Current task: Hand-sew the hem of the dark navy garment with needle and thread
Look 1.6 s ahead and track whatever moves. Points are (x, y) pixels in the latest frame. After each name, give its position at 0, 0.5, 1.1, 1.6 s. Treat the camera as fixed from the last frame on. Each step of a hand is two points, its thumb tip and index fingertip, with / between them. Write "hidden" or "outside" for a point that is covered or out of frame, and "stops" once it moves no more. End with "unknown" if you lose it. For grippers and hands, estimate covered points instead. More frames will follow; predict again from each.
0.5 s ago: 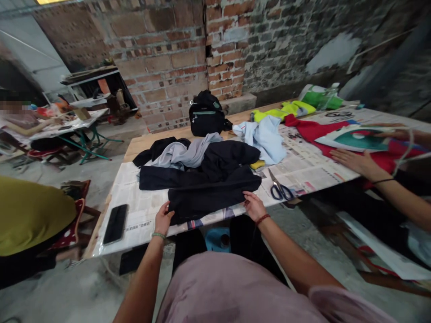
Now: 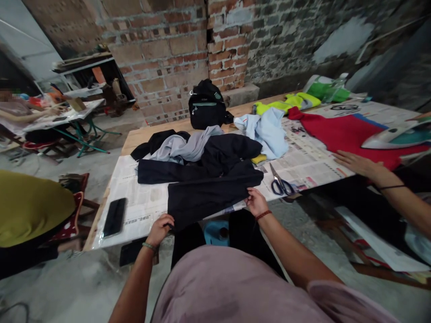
left hand: (168, 227)/(174, 227) (171, 229)/(179, 217) (169, 222)/(173, 217) (169, 211)/(171, 207)

